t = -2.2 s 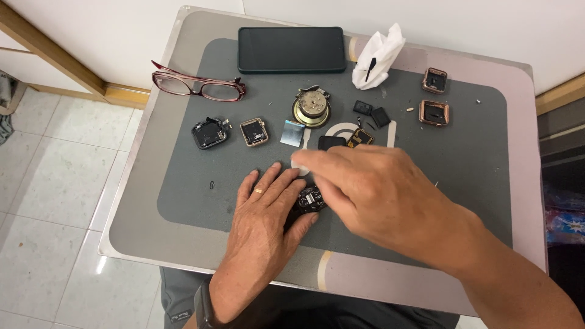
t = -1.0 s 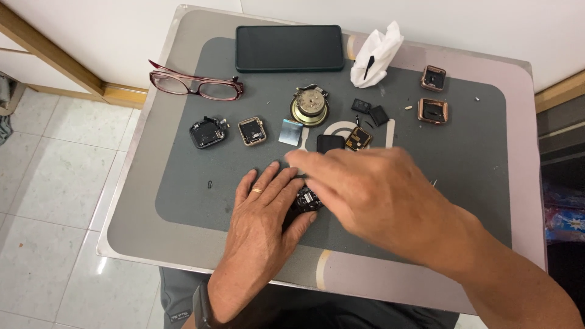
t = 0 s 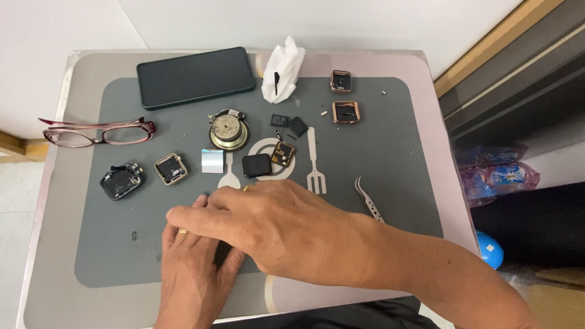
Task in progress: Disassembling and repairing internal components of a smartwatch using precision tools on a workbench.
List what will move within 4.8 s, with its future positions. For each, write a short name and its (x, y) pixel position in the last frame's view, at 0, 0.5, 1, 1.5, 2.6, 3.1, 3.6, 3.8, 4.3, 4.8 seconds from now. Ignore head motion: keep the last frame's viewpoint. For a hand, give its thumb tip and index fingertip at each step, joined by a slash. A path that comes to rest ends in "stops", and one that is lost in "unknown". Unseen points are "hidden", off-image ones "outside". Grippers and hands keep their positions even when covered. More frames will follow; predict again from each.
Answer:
opened black smartwatch body with exposed circuitry: hidden hidden hidden hidden (230, 237) (235, 233) (239, 227) (240, 228) (231, 238) hidden
left hand: (243, 240)/(227, 209) (246, 241)/(233, 210) (246, 238)/(234, 218) (246, 237)/(234, 218) (247, 238)/(238, 221) (252, 238)/(234, 216) (249, 238)/(232, 209) (249, 238)/(231, 206) (245, 239)/(236, 219) (247, 240)/(236, 216)
right hand: (253, 211)/(180, 223) (253, 187)/(251, 217) (236, 202)/(176, 196) (237, 202)/(205, 200) (243, 200)/(197, 203) (217, 207)/(198, 212) (232, 206)/(185, 207) (222, 192)/(221, 200) (244, 197)/(180, 201) (232, 193)/(213, 200)

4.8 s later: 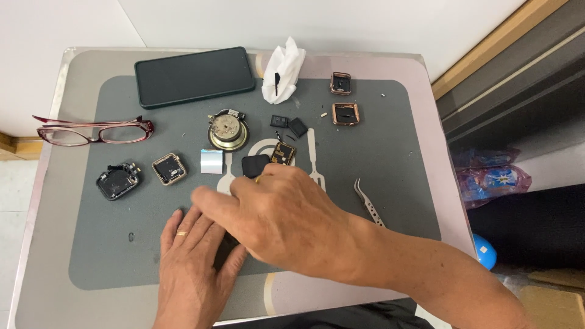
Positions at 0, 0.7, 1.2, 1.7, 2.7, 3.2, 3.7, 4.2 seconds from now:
opened black smartwatch body with exposed circuitry: hidden hidden hidden (235, 233) (244, 226) (236, 235) (242, 228) (242, 227)
left hand: (247, 241)/(236, 217) (247, 240)/(238, 221) (246, 241)/(228, 210) (251, 241)/(232, 208) (252, 240)/(232, 210) (248, 238)/(235, 211) (253, 241)/(233, 210) (250, 239)/(232, 205)
right hand: (235, 194)/(216, 201) (238, 202)/(215, 209) (243, 215)/(187, 216) (230, 194)/(229, 208) (227, 197)/(218, 194) (230, 215)/(191, 210) (233, 196)/(232, 200) (257, 211)/(200, 205)

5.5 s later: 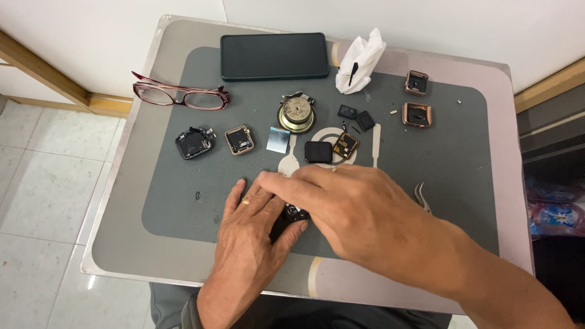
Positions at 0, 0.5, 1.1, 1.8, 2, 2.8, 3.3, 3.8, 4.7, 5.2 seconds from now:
right hand: (309, 195)/(264, 179) (296, 178)/(294, 169) (301, 190)/(281, 160) (312, 178)/(287, 166) (313, 180)/(286, 161) (312, 181)/(286, 164) (314, 185)/(281, 172) (302, 190)/(273, 179) (315, 194)/(269, 178) (296, 187)/(292, 174)

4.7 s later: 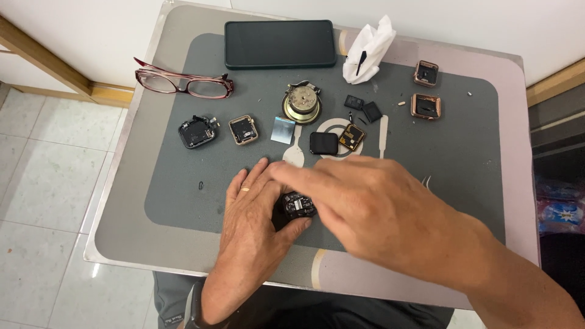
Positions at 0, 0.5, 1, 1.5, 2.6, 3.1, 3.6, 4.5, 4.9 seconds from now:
opened black smartwatch body with exposed circuitry: (298, 206) (299, 205) (298, 204) (289, 213) (297, 203) stops
left hand: (304, 223)/(298, 187) (308, 219)/(296, 184) (306, 220)/(297, 178) (303, 217)/(292, 182) (306, 219)/(295, 181) (305, 219)/(297, 174) (307, 217)/(294, 183) (306, 217)/(296, 177) (307, 217)/(295, 178)
right hand: (321, 187)/(275, 168) (303, 179)/(299, 165) (327, 179)/(281, 168) (315, 182)/(270, 175) (298, 184)/(283, 163) (315, 188)/(276, 170) (312, 178)/(283, 164) (317, 189)/(276, 171) (315, 186)/(276, 160)

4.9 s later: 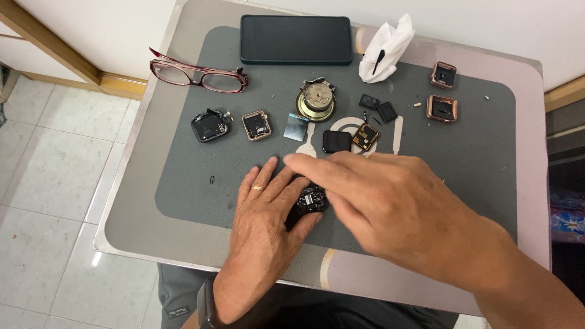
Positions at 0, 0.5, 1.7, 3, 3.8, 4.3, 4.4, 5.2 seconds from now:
left hand: (317, 216)/(307, 176) (317, 215)/(308, 180) (316, 215)/(305, 180) (314, 216)/(305, 172) (313, 215)/(306, 176) (309, 213)/(301, 183) (301, 211)/(299, 172) (310, 213)/(301, 176)
right hand: (331, 184)/(293, 157) (311, 177)/(311, 159) (333, 178)/(292, 156) (333, 184)/(289, 166) (325, 167)/(310, 174) (335, 178)/(295, 168) (338, 196)/(283, 176) (329, 179)/(311, 175)

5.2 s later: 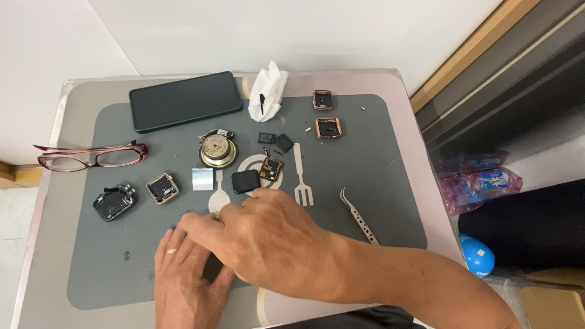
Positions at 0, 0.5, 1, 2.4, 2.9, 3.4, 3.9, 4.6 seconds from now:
right hand: (221, 227)/(202, 229) (210, 227)/(189, 224) (233, 239)/(174, 239) (226, 220)/(192, 208) (217, 232)/(195, 209) (235, 230)/(177, 218) (217, 219)/(210, 223) (227, 224)/(192, 209)

